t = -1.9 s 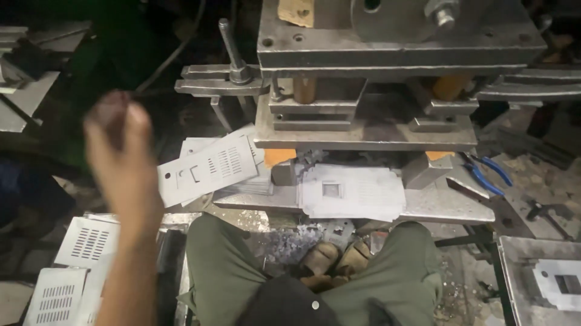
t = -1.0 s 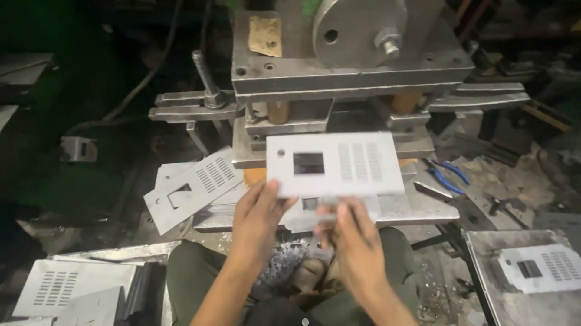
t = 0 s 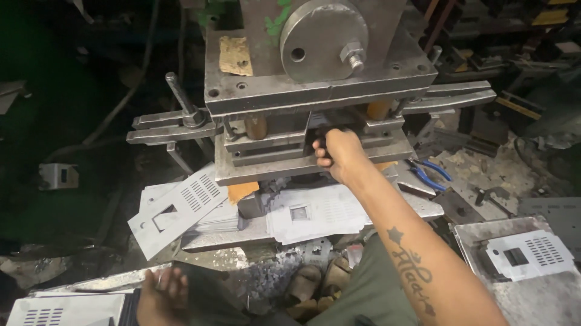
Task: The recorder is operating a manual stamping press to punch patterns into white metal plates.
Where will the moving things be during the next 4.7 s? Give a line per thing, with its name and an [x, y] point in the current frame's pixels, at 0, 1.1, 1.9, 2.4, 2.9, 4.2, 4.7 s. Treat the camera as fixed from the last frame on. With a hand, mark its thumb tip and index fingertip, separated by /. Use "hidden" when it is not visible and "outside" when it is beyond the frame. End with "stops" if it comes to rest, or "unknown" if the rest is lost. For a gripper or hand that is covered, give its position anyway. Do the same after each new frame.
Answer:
white slotted metal plate: [325, 125] [315, 139] [311, 218] stops
white slotted metal plate: [179, 210] [170, 217] [162, 232] [161, 239] [187, 246] [319, 145] [324, 128]
left hand: [148, 270]/[160, 271] [121, 266]/[139, 271] [87, 291]/[105, 286] [101, 283]/[106, 280] [144, 296]/[156, 287] [237, 256]/[244, 248] [157, 298]/[163, 293]
right hand: [330, 140]/[321, 133] [326, 144]/[321, 143] [338, 234]/[329, 250] [333, 246]/[323, 262] [320, 259]/[312, 266] [326, 153]/[326, 149] [327, 144]/[318, 138]

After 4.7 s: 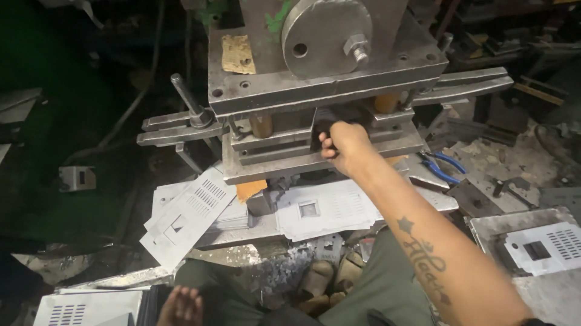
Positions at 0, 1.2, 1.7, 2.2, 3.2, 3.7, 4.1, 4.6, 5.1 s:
white slotted metal plate: [330, 120] [323, 153] [328, 214] [328, 214] [328, 214] [328, 214] hidden hidden hidden
white slotted metal plate: [189, 216] [164, 237] [292, 188] [335, 119] [331, 116] [330, 125] [333, 184] [328, 207] [328, 207]
white slotted metal plate: hidden [190, 214] [190, 214] [190, 214] [189, 203] [172, 217] [169, 215] [332, 169] [322, 130]
left hand: [173, 292]/[179, 288] [118, 275]/[130, 275] [233, 218]/[233, 210] [266, 185]/[280, 174] [148, 239]/[158, 242] [121, 253]/[137, 253] [109, 258]/[125, 252] [269, 186]/[279, 183] [273, 196]/[286, 182]
right hand: [335, 137]/[325, 131] [334, 169]/[330, 171] [336, 224]/[330, 225] [326, 131]/[318, 133] [336, 134]/[328, 126] [336, 130]/[328, 123] [361, 205]/[354, 203] [344, 208]/[334, 199] [337, 128]/[332, 128]

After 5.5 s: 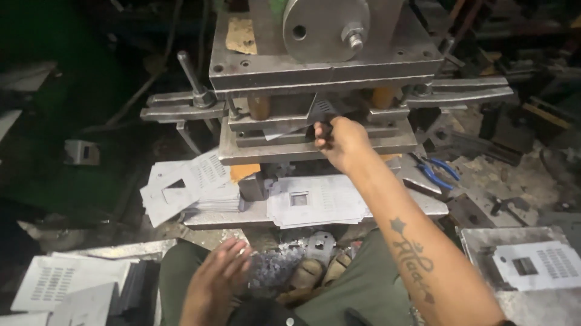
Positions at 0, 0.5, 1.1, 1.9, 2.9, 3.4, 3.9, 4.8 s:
white slotted metal plate: [312, 117] [317, 112] [304, 122] [308, 115] [305, 202] [292, 197] stops
white slotted metal plate: [188, 186] [188, 186] [188, 186] [170, 180] [152, 206] [287, 151] [302, 112] [305, 111]
left hand: [220, 254]/[234, 241] [191, 241]/[204, 228] [193, 258]/[205, 249] [146, 211]/[157, 215] [120, 250]/[123, 250] [263, 153]/[271, 155] [224, 199]/[230, 190] [156, 219]/[160, 222]
right hand: [331, 123]/[322, 120] [331, 133]/[321, 125] [317, 130]/[308, 131] [325, 136]/[316, 132] [336, 216]/[336, 223] [321, 167]/[313, 161] [325, 127]/[311, 122] [322, 117]/[314, 115]

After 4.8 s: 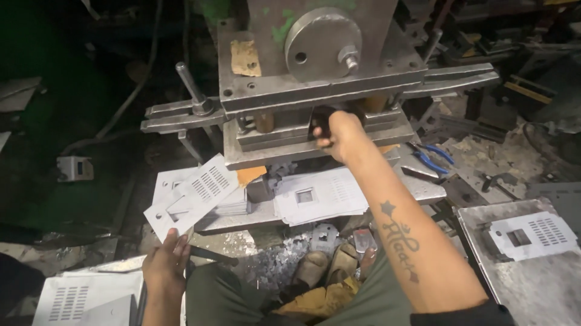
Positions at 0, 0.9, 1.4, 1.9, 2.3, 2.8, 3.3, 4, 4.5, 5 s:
white slotted metal plate: [325, 117] [317, 201] [317, 201] [317, 201] [317, 201] [317, 201] hidden hidden hidden hidden
white slotted metal plate: [192, 197] [315, 172] [330, 108] [330, 106] [329, 106] [326, 116] [328, 183] [324, 193] stops
white slotted metal plate: [174, 185] [174, 185] [174, 185] [174, 185] [199, 187] [189, 193] [192, 203] [199, 211] [211, 201] [211, 193]
left hand: [167, 233]/[171, 235] [251, 194]/[260, 193] [255, 184]/[264, 177] [143, 187]/[142, 185] [165, 198]/[159, 206] [140, 216]/[154, 226] [149, 226]/[162, 238] [135, 237]/[147, 239] [145, 226]/[148, 226] [134, 224]/[144, 229]
right hand: [326, 116]/[318, 115] [340, 210]/[333, 207] [323, 117]/[321, 118] [339, 126]/[333, 118] [338, 124]/[333, 118] [338, 121]/[332, 115] [357, 195]/[351, 189] [346, 217]/[339, 230] [345, 225]/[337, 237] [343, 228]/[335, 240]

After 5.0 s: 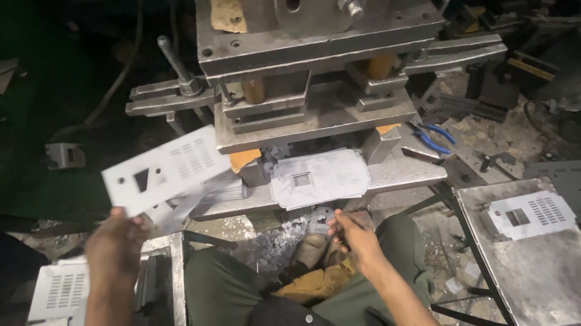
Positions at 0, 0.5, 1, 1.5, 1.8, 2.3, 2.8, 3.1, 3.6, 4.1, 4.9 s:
white slotted metal plate: [166, 171] [184, 183] [194, 183] [334, 88] [321, 81] [319, 81] [317, 81] [318, 84] [327, 169] [319, 171] [319, 171]
white slotted metal plate: hidden hidden hidden [178, 183] [178, 183] [178, 183] [178, 183] [179, 181] [171, 189] [222, 164] [318, 82]
left hand: [119, 212]/[130, 217] [137, 218]/[153, 236] [148, 230]/[155, 228] [263, 130]/[278, 128] [237, 190]/[244, 183] [122, 239]/[124, 236] [136, 231]/[145, 233] [142, 227]/[148, 224] [127, 235]/[139, 238] [163, 205]/[174, 200] [199, 212]/[212, 204]
right hand: [339, 212]/[331, 223] [336, 215]/[328, 226] [320, 212]/[313, 219] [325, 110]/[314, 111] [322, 97]/[307, 93] [327, 101]/[320, 90] [327, 96]/[323, 87] [327, 99]/[320, 89] [347, 191]/[343, 188] [320, 201]/[312, 195] [323, 100]/[306, 95]

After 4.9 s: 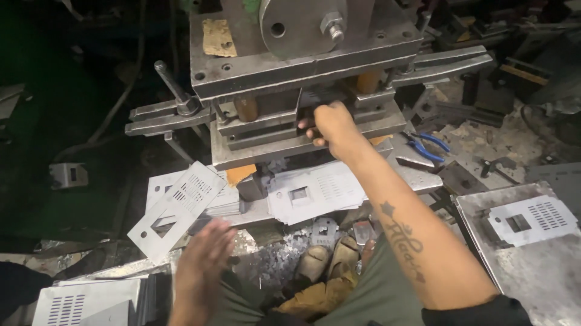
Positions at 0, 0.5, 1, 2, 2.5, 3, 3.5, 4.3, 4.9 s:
white slotted metal plate: [316, 102] [315, 102] [318, 108] [316, 193] stops
white slotted metal plate: [177, 211] [177, 211] [177, 211] [311, 133] [332, 116] [317, 139] [317, 103] [315, 105] [328, 105]
white slotted metal plate: [163, 188] [163, 188] [163, 188] [163, 188] [163, 188] [163, 188] [163, 188] [192, 191] [185, 204]
left hand: [205, 232]/[218, 222] [110, 275]/[115, 276] [156, 258]/[162, 254] [268, 167]/[272, 169] [262, 158]/[274, 154] [225, 235]/[238, 228] [217, 241]/[234, 237] [147, 209]/[152, 224] [153, 252]/[161, 250]
right hand: [322, 118]/[306, 113] [326, 121]/[313, 116] [328, 113]/[314, 106] [331, 177]/[321, 167] [317, 131]/[307, 132] [337, 152]/[325, 157] [326, 120]/[312, 113] [327, 118]/[316, 111] [333, 121]/[328, 119]

